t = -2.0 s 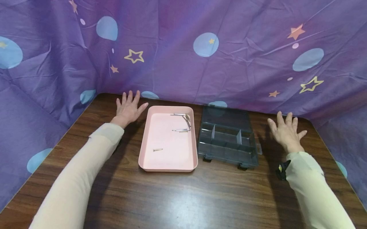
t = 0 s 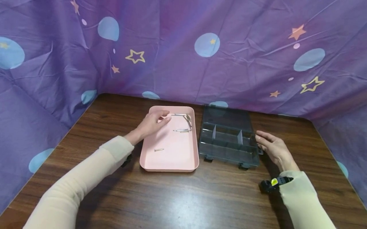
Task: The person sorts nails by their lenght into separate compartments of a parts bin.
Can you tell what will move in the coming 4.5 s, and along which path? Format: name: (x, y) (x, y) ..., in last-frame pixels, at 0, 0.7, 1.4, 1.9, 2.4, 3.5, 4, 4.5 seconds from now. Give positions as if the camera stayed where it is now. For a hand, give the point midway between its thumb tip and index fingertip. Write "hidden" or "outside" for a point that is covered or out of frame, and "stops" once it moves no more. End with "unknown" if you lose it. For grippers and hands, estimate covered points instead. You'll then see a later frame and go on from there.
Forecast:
left hand: (175, 115) (178, 120) (181, 125) (180, 128) (181, 129) (181, 129) stops

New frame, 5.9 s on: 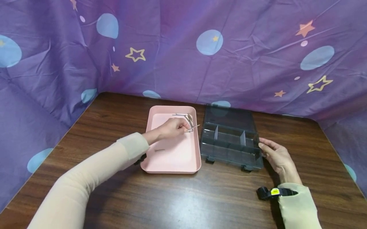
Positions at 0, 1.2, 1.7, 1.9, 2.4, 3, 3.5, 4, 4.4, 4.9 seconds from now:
long silver nail: (194, 127) (215, 144) (218, 149) (218, 150) hidden hidden hidden hidden hidden hidden
left hand: (192, 129) (212, 143) (216, 147) (216, 147) (215, 149) (215, 145) (207, 137) (194, 127) (191, 124) (190, 126)

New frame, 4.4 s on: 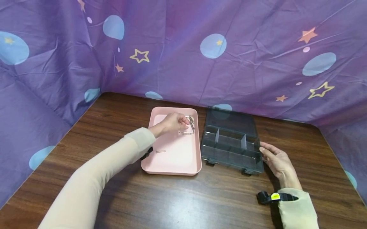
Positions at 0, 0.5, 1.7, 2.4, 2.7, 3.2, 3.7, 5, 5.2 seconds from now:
long silver nail: (186, 133) (186, 133) (186, 133) (189, 130) (189, 130) (188, 130) (188, 129) (220, 138) (223, 142)
left hand: (193, 126) (191, 128) (189, 132) (189, 132) (189, 132) (189, 132) (188, 131) (217, 140) (220, 143)

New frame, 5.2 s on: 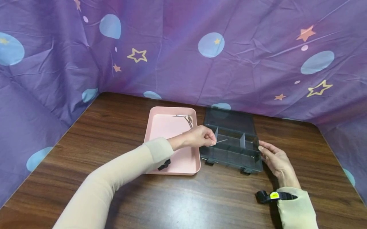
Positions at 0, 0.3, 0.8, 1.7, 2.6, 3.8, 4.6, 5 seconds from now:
long silver nail: (221, 141) (225, 146) (227, 150) hidden hidden hidden hidden hidden
left hand: (219, 143) (222, 147) (225, 150) (224, 151) (200, 120) (181, 113) (178, 117) (179, 116)

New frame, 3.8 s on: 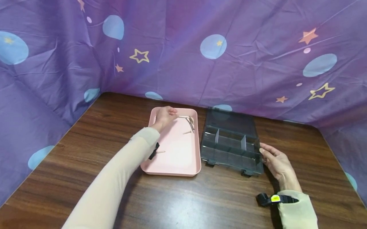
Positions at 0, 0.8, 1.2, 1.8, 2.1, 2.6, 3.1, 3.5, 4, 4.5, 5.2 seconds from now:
long silver nail: (182, 117) (182, 117) (182, 117) (182, 117) (182, 117) (183, 118) (182, 118) (182, 118) (181, 117) (184, 115) (207, 124)
left hand: (182, 114) (179, 117) (180, 117) (181, 117) (181, 117) (181, 118) (181, 119) (182, 119) (182, 118) (185, 116) (205, 124)

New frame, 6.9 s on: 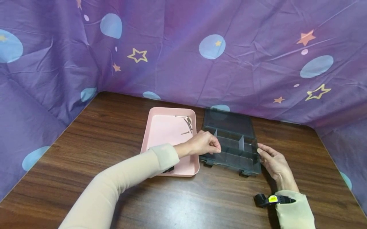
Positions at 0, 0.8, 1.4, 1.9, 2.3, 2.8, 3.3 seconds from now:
left hand: (224, 150) (216, 136) (189, 116) (182, 114) stops

